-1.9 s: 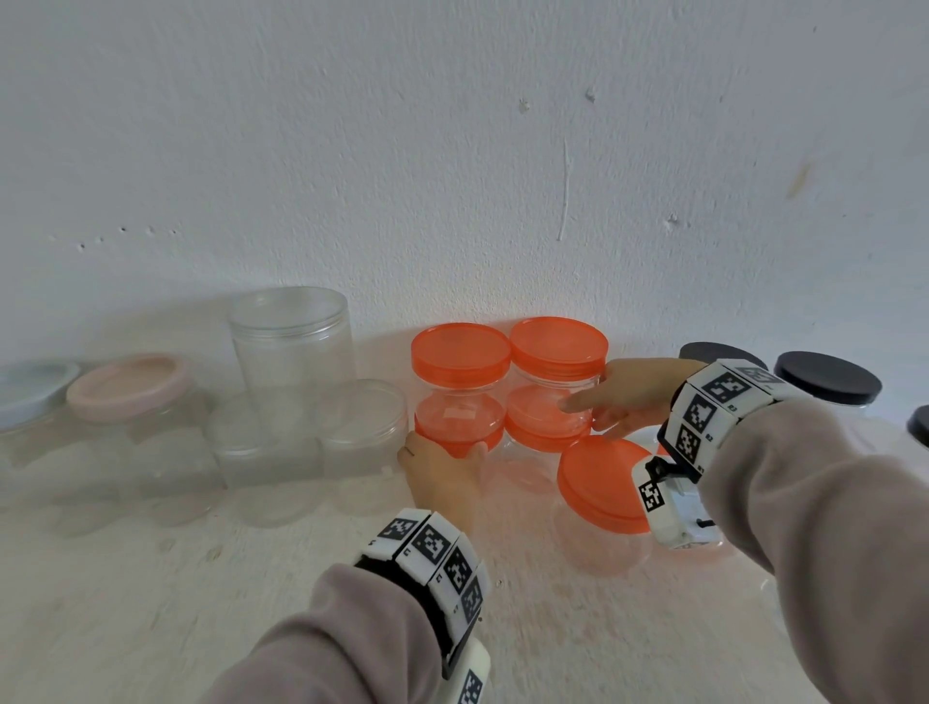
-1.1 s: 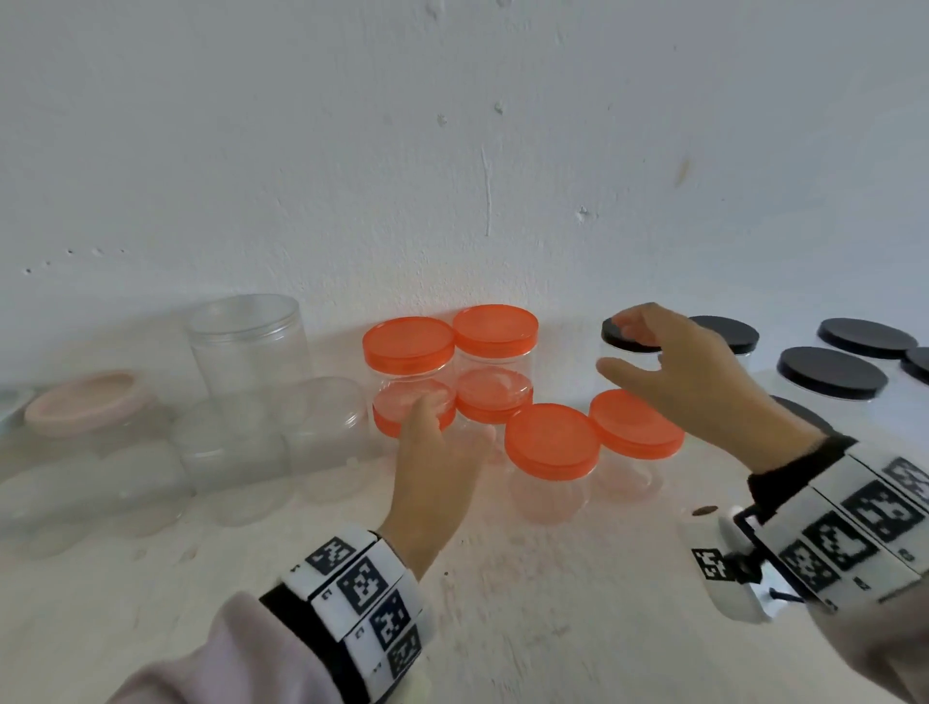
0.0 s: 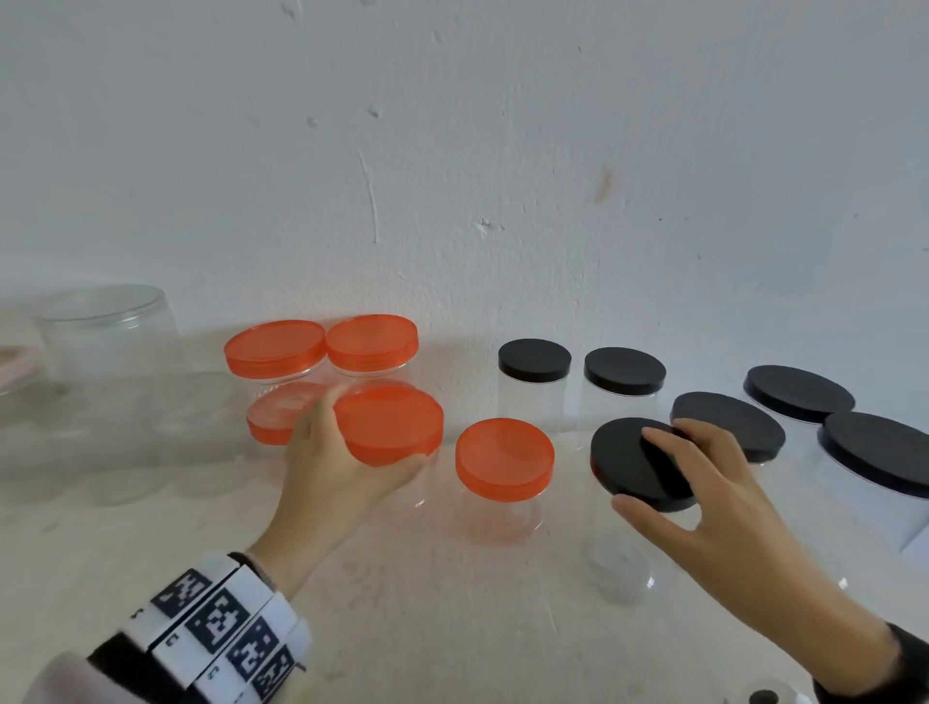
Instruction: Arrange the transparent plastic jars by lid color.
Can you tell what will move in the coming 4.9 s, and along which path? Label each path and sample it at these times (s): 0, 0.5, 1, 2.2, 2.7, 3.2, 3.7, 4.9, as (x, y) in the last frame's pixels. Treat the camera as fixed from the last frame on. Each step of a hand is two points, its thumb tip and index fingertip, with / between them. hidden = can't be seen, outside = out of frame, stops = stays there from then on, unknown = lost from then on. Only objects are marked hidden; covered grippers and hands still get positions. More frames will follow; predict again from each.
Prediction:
clear jar with orange lid: (390, 449) (514, 405) (510, 410) (465, 368) (468, 358) (497, 339) stops
clear jar with orange lid: (504, 483) (504, 483) (508, 487) (464, 427) (466, 415) stops
tall clear jar with black lid: (620, 409) (620, 409) (620, 409) (620, 409) (620, 409) (620, 409) (621, 405) (610, 389)
left hand: (425, 462)/(354, 381) (546, 421)/(477, 348) (550, 489)/(463, 388) (495, 424)/(414, 406) (486, 415)/(419, 405) (541, 400)/(515, 393) (645, 385)/(616, 332) (664, 371)/(659, 346)
right hand: (615, 505)/(635, 432) (628, 508)/(643, 439) (632, 511)/(639, 422) (631, 514)/(637, 427) (631, 514)/(636, 429) (632, 520)/(632, 427) (633, 525)/(650, 459) (670, 506)/(639, 435)

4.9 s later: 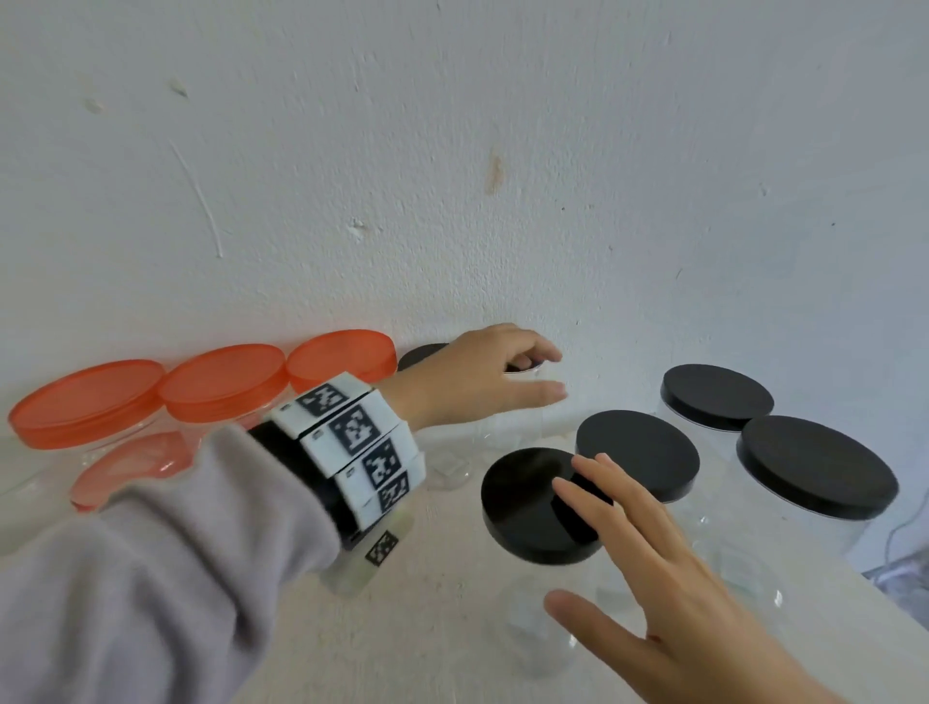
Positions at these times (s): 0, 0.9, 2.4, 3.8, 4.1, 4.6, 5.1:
tall clear jar with black lid: (511, 414) (501, 389) stops
tall clear jar with black lid: (541, 578) (467, 477) stops
tall clear jar with black lid: (626, 511) (578, 412) (569, 385) (573, 361) stops
tall clear jar with black lid: (781, 528) (781, 528) (781, 528) (578, 474) (546, 447) stops
left hand: (565, 390)/(563, 358) (508, 433)/(447, 363) (497, 429)/(447, 391) (501, 432)/(442, 382) (503, 430)/(446, 381) (510, 427)/(445, 376) (500, 432)/(448, 387)
right hand: (547, 603)/(529, 482) (564, 398)/(596, 347) (577, 361)/(608, 317) (558, 444)/(589, 364) (528, 416)/(555, 358) (526, 415)/(548, 342) (664, 389)/(708, 339)

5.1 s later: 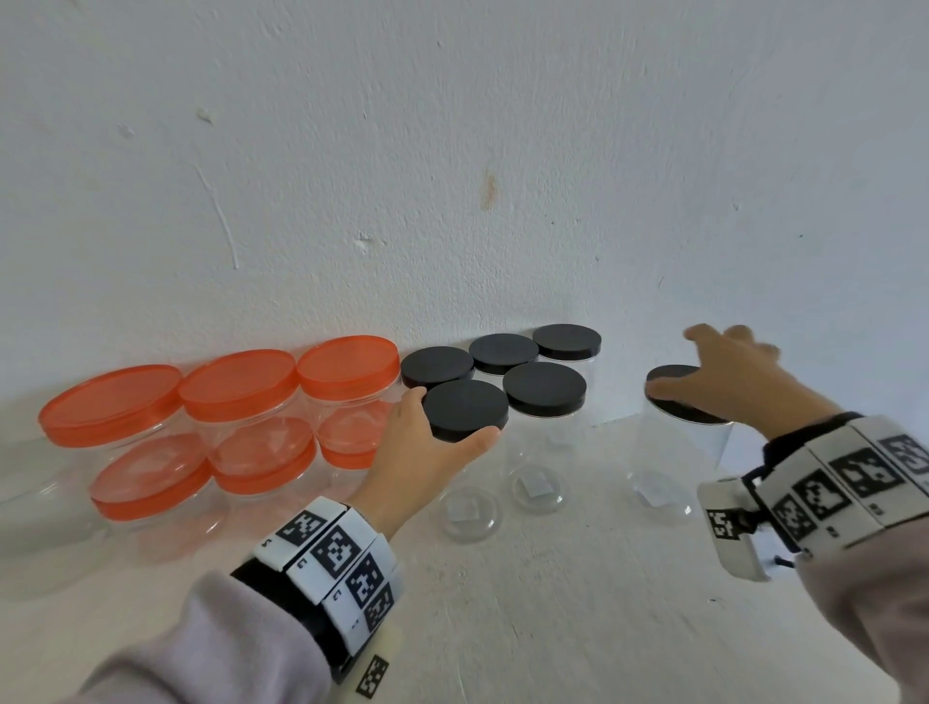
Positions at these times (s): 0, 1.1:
tall clear jar with black lid: (676, 446) (604, 420)
right hand: (646, 387)/(686, 340) (593, 395)/(609, 380)

